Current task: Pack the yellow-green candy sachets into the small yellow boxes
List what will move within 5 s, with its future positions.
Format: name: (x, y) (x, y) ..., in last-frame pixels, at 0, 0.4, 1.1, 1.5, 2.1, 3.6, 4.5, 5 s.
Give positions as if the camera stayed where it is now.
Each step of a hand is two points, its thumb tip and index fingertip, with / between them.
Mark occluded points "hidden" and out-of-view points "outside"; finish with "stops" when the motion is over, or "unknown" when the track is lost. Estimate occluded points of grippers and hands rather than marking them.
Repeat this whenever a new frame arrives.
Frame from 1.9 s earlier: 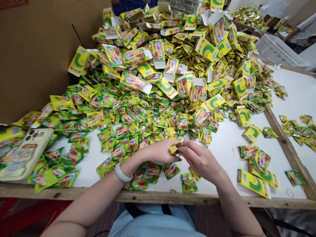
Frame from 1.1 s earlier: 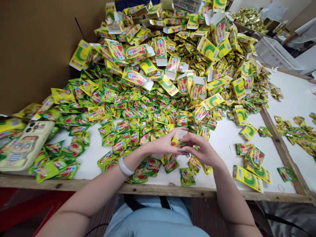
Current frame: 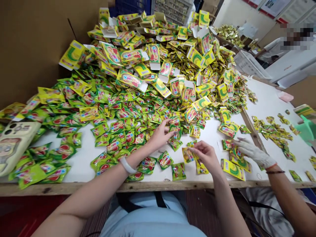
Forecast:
small yellow candy box: (189, 92) (189, 92) (189, 92) (186, 92) (170, 116) (170, 138) (231, 142) (240, 136)
yellow candy sachet: (188, 155) (178, 131) (219, 122) (211, 123) (206, 125) (173, 137) hidden hidden
left hand: (175, 132)/(174, 126) (180, 135)/(179, 130) (195, 115)/(192, 103) (188, 119)/(185, 103) (166, 122)/(172, 108) (173, 147)/(177, 125) (170, 139)/(173, 136) (176, 148)/(179, 142)
right hand: (189, 149)/(193, 151) (181, 131)/(187, 131) (219, 120)/(222, 123) (212, 122)/(212, 122) (207, 125)/(206, 123) (176, 140)/(171, 142) (235, 136)/(237, 140) (193, 149)/(190, 143)

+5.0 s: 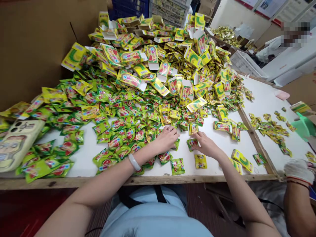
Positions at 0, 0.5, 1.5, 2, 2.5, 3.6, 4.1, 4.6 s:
small yellow candy box: hidden hidden hidden (183, 96) (156, 129) (155, 138) (157, 141) (161, 142)
green candy sachet: (192, 144) (201, 164) (200, 137) (208, 137) (192, 144) (171, 142) hidden hidden
yellow candy sachet: (200, 161) (197, 163) (199, 136) (207, 135) (192, 139) hidden hidden hidden
left hand: (175, 145)/(178, 138) (176, 139)/(178, 135) (197, 107)/(207, 104) (184, 109)/(189, 107) (169, 129)/(168, 126) (166, 154)/(170, 132) (169, 156)/(172, 135) (168, 157)/(171, 130)
right hand: (191, 145)/(188, 139) (199, 163)/(203, 163) (198, 140)/(198, 142) (207, 137)/(204, 140) (191, 141)/(187, 142) (168, 140)/(168, 142) (170, 140)/(173, 144) (169, 149)/(167, 155)

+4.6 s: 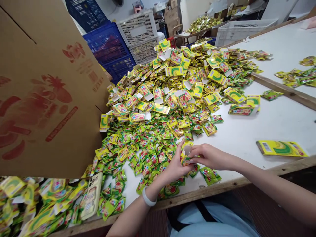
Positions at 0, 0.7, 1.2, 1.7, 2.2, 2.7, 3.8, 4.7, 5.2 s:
small yellow candy box: (187, 154) (262, 128) stops
small yellow candy box: hidden hidden hidden (202, 120) (194, 135) hidden (150, 128) stops
small yellow candy box: hidden hidden hidden hidden hidden (253, 97) (256, 92) (284, 95) (290, 107)
left hand: (194, 168)/(186, 141) (176, 144)/(171, 135) (175, 145)/(171, 135) (174, 145)/(171, 134) (174, 145)/(171, 134) (175, 144)/(171, 134) (174, 144)/(170, 136) (173, 143)/(169, 135) (151, 138)/(152, 143)
right hand: (188, 160)/(191, 167) (222, 112)/(221, 105) (203, 97)/(203, 93) (204, 111)/(204, 110) (230, 87)/(230, 86) unknown

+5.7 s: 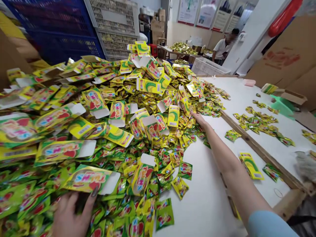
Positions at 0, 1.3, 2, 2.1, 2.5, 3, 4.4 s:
right hand: (189, 111)/(187, 113) (191, 198)/(194, 196) outside outside outside outside outside

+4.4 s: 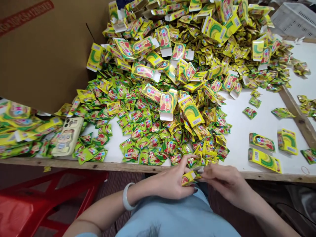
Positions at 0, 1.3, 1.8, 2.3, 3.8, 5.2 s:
small yellow candy box: (166, 105) (166, 105) (166, 105) (165, 108) (180, 138) (226, 144)
small yellow candy box: (189, 178) (279, 114) stops
bunch of yellow-green candy sachets: hidden (200, 147) (186, 143) (203, 144) (197, 133) hidden
left hand: (193, 193)/(199, 159) (173, 136)/(174, 134) (182, 140)/(184, 133) (157, 105)/(170, 106) (194, 150)/(194, 132) (192, 157)/(194, 133)
right hand: (201, 180)/(199, 186) (206, 149)/(211, 147) (184, 149)/(197, 136) (205, 148)/(203, 142) (203, 136)/(199, 139) (231, 153)/(228, 156)

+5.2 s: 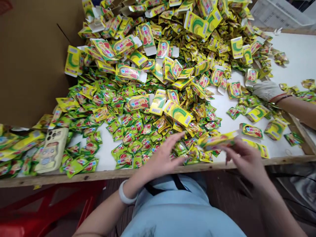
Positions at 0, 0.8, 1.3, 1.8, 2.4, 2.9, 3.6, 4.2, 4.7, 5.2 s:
small yellow candy box: (217, 140) (242, 138) (255, 137) stops
small yellow candy box: (178, 114) (178, 114) (178, 114) (178, 114) (178, 114) (177, 115) (173, 110) (158, 107) (177, 118) hidden
bunch of yellow-green candy sachets: hidden hidden (233, 139) (215, 131) (203, 114) (200, 113) (191, 116) (194, 110) (198, 103) (191, 112)
left hand: (185, 157)/(185, 133) (188, 143)/(193, 139) (210, 135)/(211, 134) (209, 130)/(207, 127) (196, 128)/(198, 109) (186, 128)/(184, 114) (179, 121)/(171, 98) (174, 111)/(176, 106) (187, 126)/(185, 124) unknown
right hand: (221, 149)/(219, 151) (243, 133)/(250, 127) (237, 142)/(242, 142) (221, 136)/(225, 135) (203, 118)/(201, 113) (199, 112)/(200, 113) (189, 114)/(186, 115) (179, 134)/(169, 132) (195, 107)/(198, 103) (190, 115)/(187, 114)

